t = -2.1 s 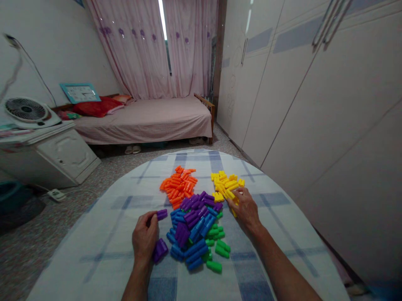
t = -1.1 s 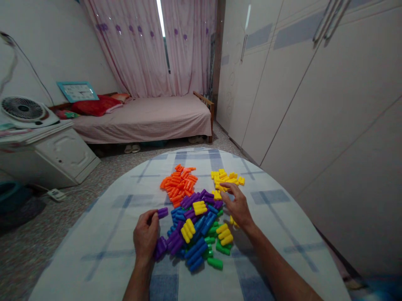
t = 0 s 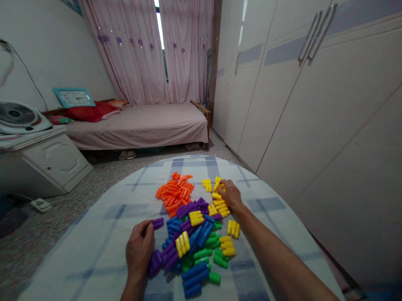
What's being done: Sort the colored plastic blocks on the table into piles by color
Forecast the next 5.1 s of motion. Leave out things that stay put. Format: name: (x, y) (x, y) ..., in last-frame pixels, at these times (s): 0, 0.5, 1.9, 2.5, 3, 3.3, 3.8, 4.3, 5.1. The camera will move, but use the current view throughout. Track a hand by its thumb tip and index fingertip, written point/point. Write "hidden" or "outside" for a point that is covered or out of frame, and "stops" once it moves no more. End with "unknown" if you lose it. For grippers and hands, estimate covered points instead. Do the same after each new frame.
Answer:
bunch of yellow plastic blocks: (220, 197) (217, 195) (215, 188) (200, 226) (222, 207) (219, 208) (217, 204) (214, 213) (177, 241)
right hand: (220, 188)/(219, 185) (214, 193)/(211, 190) (209, 183)/(211, 177) (197, 241)/(192, 218) (219, 208)/(222, 196) (212, 212)/(214, 197) (212, 206)/(214, 201) (205, 213)/(206, 206) (214, 204)/(214, 197)

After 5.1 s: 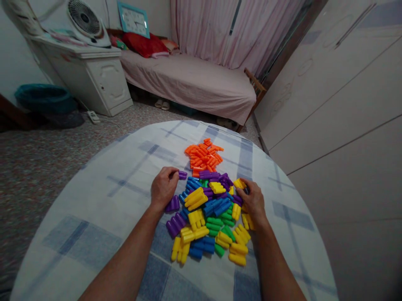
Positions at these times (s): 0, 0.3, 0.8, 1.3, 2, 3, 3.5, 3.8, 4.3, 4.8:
handful of yellow plastic blocks: (239, 246) (239, 246) (239, 246) (239, 243) (247, 221) hidden hidden hidden hidden hidden
left hand: (177, 173)/(180, 171) (177, 173)/(180, 171) (177, 173)/(179, 171) (177, 173)/(179, 171) (178, 173)/(180, 172) (177, 173)/(181, 171) (177, 172)/(180, 171) (177, 173)/(181, 171) (181, 176)/(185, 174) (178, 171)/(178, 162)
right hand: (238, 186)/(240, 180) (239, 188)/(240, 180) (237, 237)/(246, 205) (232, 244)/(235, 217) (244, 224)/(245, 210) unknown

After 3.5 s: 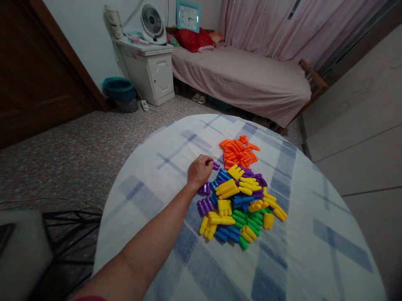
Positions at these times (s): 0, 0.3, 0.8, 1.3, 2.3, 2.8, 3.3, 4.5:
bunch of orange plastic blocks: (239, 152) (239, 152) (239, 152) (239, 152) (233, 152) (226, 169) (215, 181) (208, 178)
left hand: (213, 161)/(215, 161) (213, 161)/(216, 161) (217, 165)/(220, 164) (216, 159)/(216, 152) (234, 145)/(234, 141) (235, 166)/(237, 155) (229, 180)/(232, 170) (235, 158)/(233, 159)

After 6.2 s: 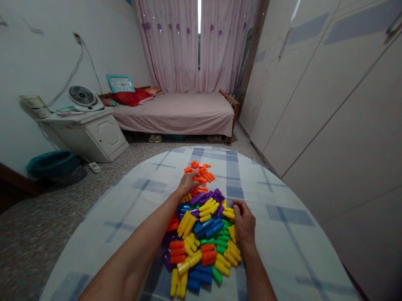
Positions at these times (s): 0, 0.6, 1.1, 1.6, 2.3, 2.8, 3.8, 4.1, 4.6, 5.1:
handful of orange plastic blocks: (201, 173) (201, 173) (199, 173) (196, 177) (221, 225) (225, 241) stops
orange plastic block: hidden hidden hidden (193, 166) (193, 166) (194, 165) (203, 233) stops
few orange plastic blocks: hidden hidden hidden (212, 174) (212, 174) (212, 174) (212, 174) (215, 174) (210, 177) (211, 190)
left hand: (199, 182)/(200, 177) (201, 200)/(204, 189) (211, 182)/(204, 166) (200, 175)/(202, 174) (224, 235)/(229, 231) (197, 168)/(196, 158) (220, 205)/(226, 188) (217, 182)/(216, 164) (213, 182)/(213, 180) (217, 193)/(223, 186)

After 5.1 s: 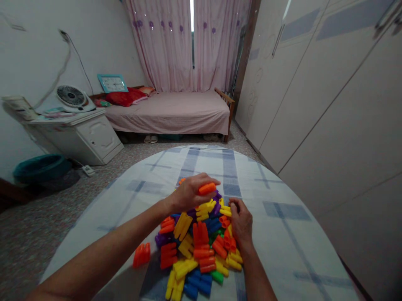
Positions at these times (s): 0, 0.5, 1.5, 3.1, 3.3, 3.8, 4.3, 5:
few orange plastic blocks: (207, 189) (213, 226) (213, 226) hidden hidden hidden hidden hidden
pile of mixed-color plastic blocks: (199, 242) (199, 242) (199, 242) (194, 240) (193, 245) (194, 258) (198, 248) (196, 225)
left hand: (213, 192)/(219, 184) (204, 213)/(208, 193) (197, 196)/(203, 189) (192, 217)/(188, 207) (196, 220)/(192, 203) (173, 274)/(169, 240) (195, 286)/(178, 232) (196, 243)/(203, 216)
right hand: (233, 204)/(229, 201) (233, 204)/(229, 201) (233, 203)/(228, 200) (203, 206)/(197, 207) (205, 207)/(196, 204) (233, 254)/(230, 234) (221, 259)/(224, 234) (208, 226)/(204, 207)

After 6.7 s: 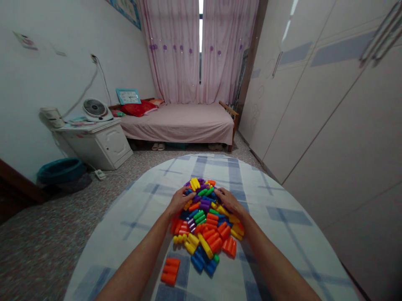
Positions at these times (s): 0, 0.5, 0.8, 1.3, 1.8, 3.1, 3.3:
pile of mixed-color plastic blocks: (204, 220) (206, 222) (204, 221) (205, 224) (207, 233) (205, 239) (205, 238)
left hand: (196, 193)/(194, 191) (195, 200)/(198, 200) unknown
right hand: (215, 190)/(213, 193) (223, 198)/(217, 201) (215, 180)/(213, 179) (204, 179)/(202, 184) (220, 218)/(214, 212) (230, 268)/(238, 227) (224, 298)/(231, 249)

